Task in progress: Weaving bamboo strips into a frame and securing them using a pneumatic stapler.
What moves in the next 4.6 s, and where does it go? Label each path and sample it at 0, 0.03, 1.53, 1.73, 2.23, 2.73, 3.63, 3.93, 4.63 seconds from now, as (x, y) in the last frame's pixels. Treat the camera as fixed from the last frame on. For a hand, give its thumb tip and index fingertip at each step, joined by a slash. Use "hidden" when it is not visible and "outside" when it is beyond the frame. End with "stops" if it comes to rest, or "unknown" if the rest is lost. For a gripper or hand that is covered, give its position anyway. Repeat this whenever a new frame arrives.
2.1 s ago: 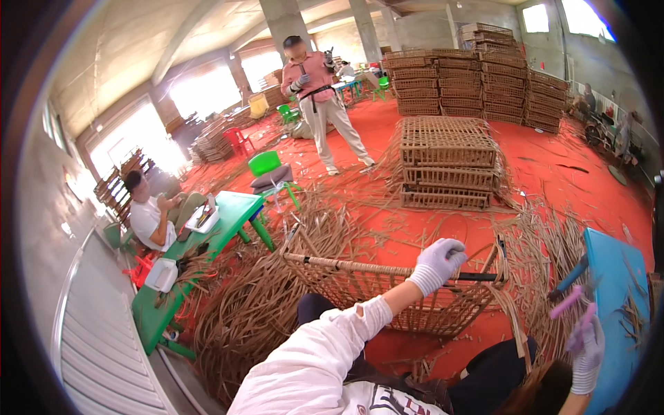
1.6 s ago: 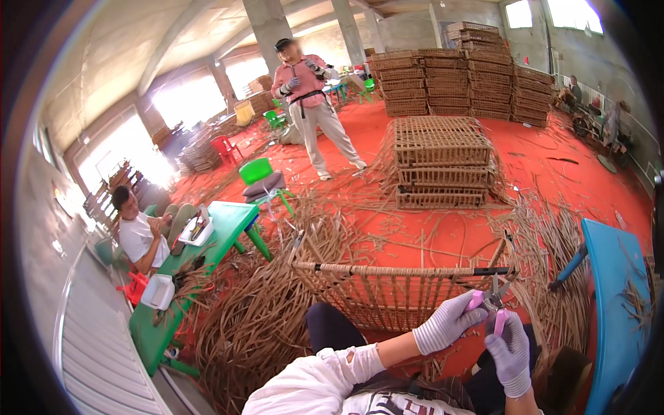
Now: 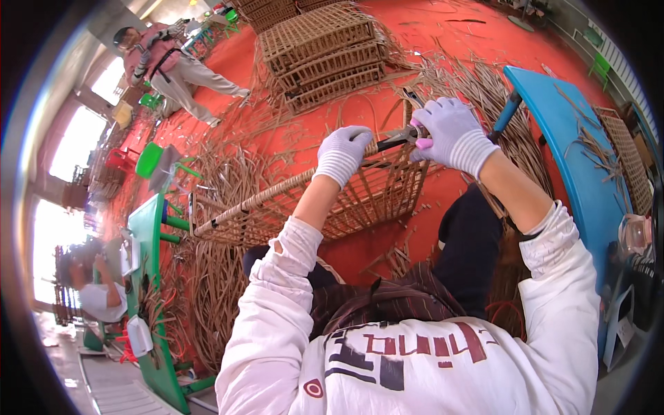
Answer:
woven bamboo frame: (332, 202) (332, 202) (329, 201) (328, 202) (328, 202) (302, 208) (321, 199) (324, 197) (365, 187)
pink-handled pliers: (413, 135) (413, 135) (402, 140) (403, 140) (403, 141) (405, 141) hidden hidden (499, 210)
left hand: (367, 133)/(364, 132) (368, 133)/(365, 132) (372, 136)/(373, 133) (372, 138)/(372, 135) (372, 137)/(372, 134) (374, 137)/(373, 137) (387, 144)/(375, 152) (380, 138)/(371, 155) (347, 139)/(345, 148)
right hand: (421, 155)/(424, 125) (419, 155)/(422, 125) (405, 153)/(406, 129) (406, 155)/(407, 131) (403, 159)/(409, 133) (408, 158)/(410, 134) (543, 152)/(550, 155) (572, 184)/(578, 192) (517, 205)/(517, 207)

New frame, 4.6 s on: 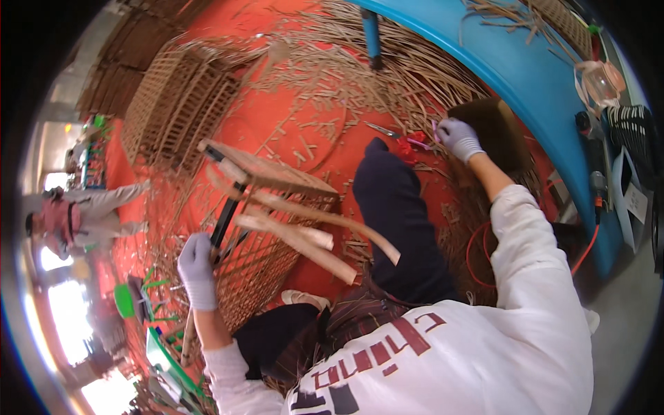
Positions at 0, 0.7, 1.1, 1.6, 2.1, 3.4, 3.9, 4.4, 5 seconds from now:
woven bamboo frame: (259, 244) (251, 211) (264, 214) (226, 299) (224, 310) (228, 309) (231, 314) (226, 307) (231, 311)
pink-handled pliers: (423, 140) (423, 140) (401, 84) (540, 76) stops
left hand: (202, 236)/(209, 240) (182, 249)/(191, 255) (197, 244)/(198, 248) (224, 219)/(231, 233) (203, 266)/(199, 261) (210, 281)/(206, 286) (210, 277)/(206, 282) (212, 282)/(208, 288) (212, 287)/(211, 293)
right hand: (439, 129)/(441, 130) (424, 157)/(424, 157) (425, 83)/(421, 83) (513, 64)/(499, 61) unknown

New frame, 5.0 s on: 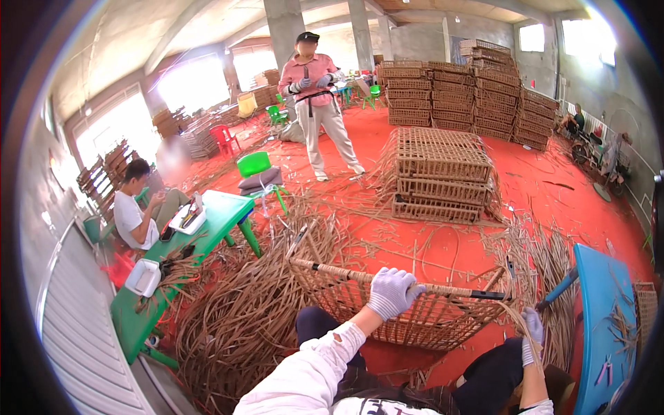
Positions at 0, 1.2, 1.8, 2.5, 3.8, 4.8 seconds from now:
woven bamboo frame: (403, 308) (414, 311) (422, 316) (413, 314) (401, 311) (397, 310)
flat bamboo binding strip: hidden (503, 344) (519, 339) (509, 311) (491, 257) (499, 254)
left hand: (423, 287)/(411, 287) (410, 277)/(401, 282) (456, 308)/(462, 292) (444, 303)/(446, 290) (461, 315)/(452, 298) (464, 314)/(452, 300)
right hand: (530, 312)/(525, 309) (495, 324)/(493, 314) (492, 329)/(502, 319) (497, 310)/(503, 306) (486, 270)/(472, 276) (494, 264)/(482, 266)

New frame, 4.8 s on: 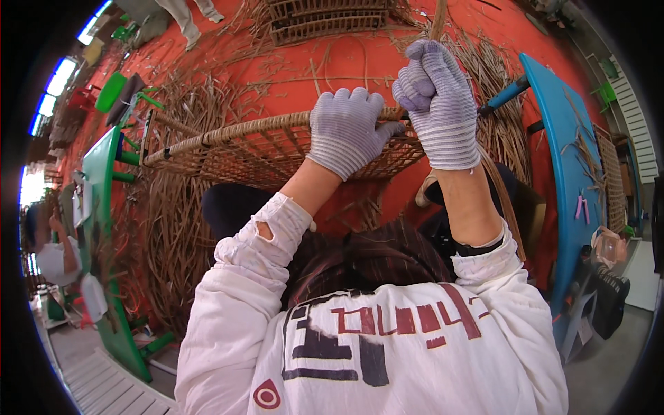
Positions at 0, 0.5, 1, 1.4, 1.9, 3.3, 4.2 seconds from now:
woven bamboo frame: (296, 150) (308, 154) (299, 157) (294, 154) (294, 157) (302, 155) (324, 155)
flat bamboo binding strip: (437, 29) (412, 50) (402, 46) (422, 37) (440, 55) (372, 53) (395, 133)
left hand: (399, 129)/(373, 112) (386, 117)/(373, 115) (390, 129)/(372, 113) (393, 129)/(373, 115) (394, 133)/(372, 122) (397, 126)/(394, 110) (385, 116)/(372, 111)
right hand: (433, 46)/(409, 50) (419, 74)/(398, 82) (410, 58)/(390, 69) (425, 55)/(400, 59) (429, 82)/(411, 91) (366, 70)/(363, 74) (395, 143)/(402, 126)

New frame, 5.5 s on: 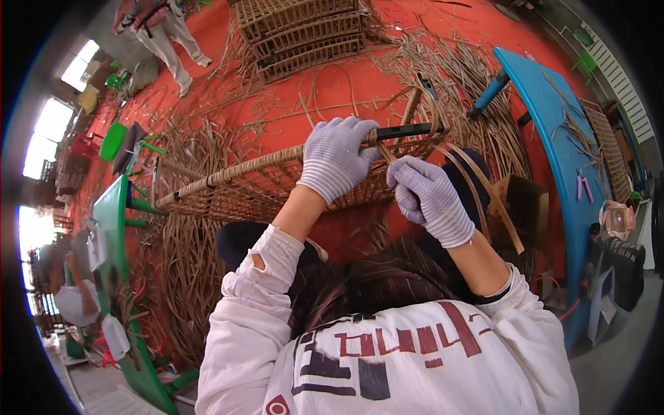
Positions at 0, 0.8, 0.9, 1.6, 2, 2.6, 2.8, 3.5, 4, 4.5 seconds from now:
woven bamboo frame: (301, 182) (298, 181) (299, 180) (301, 182) (304, 185) (312, 179) (313, 179) (307, 182) (305, 184) (311, 192)
flat bamboo binding strip: (390, 159) (383, 120) (380, 116) (356, 99) (381, 107) (416, 107) (412, 107) (406, 110) (383, 116) (383, 142)
left hand: (378, 149)/(371, 134) (385, 144)/(365, 142) (386, 144)/(365, 142) (384, 145)/(374, 127) (383, 144)/(375, 133) (380, 141)/(370, 135) (380, 142)/(372, 135) (393, 143)/(379, 135) (393, 147)/(376, 140) (388, 157)/(386, 136)
right hand: (398, 163)/(395, 184) (379, 114)/(377, 111) (376, 110)/(376, 109) (371, 126)/(369, 126) (384, 97)/(383, 105) (383, 156)/(378, 155) (384, 149)/(377, 156) (438, 111)/(428, 133) (378, 111)/(385, 114) (375, 135)/(391, 138)

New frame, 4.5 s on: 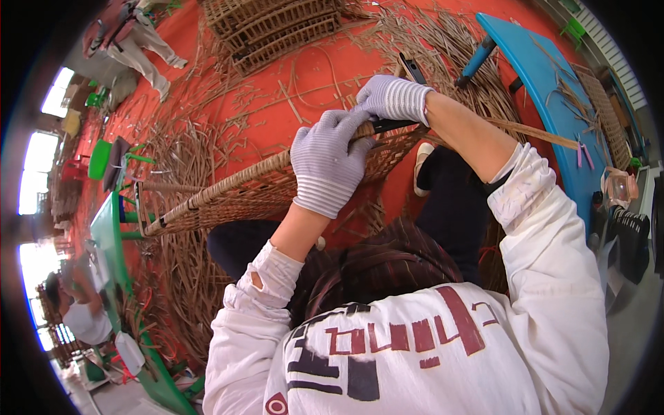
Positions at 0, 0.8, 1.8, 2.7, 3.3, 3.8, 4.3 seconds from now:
woven bamboo frame: (288, 187) (301, 174) (306, 163) (302, 169) (294, 176) stops
flat bamboo binding strip: (363, 122) (406, 81) (398, 79) (424, 125) (355, 118) hidden hidden
left hand: (367, 139)/(362, 117) (357, 124)/(353, 115) (349, 118)/(346, 104) (349, 133)/(354, 108) (350, 134)/(357, 108) (240, 137)/(239, 108) (333, 135)/(321, 114)
right hand: (354, 116)/(372, 117) (414, 86)/(409, 83) (441, 164)/(437, 152) (446, 156)/(447, 140) (362, 125)/(361, 104) (362, 124)/(361, 106) (364, 127)/(363, 109)

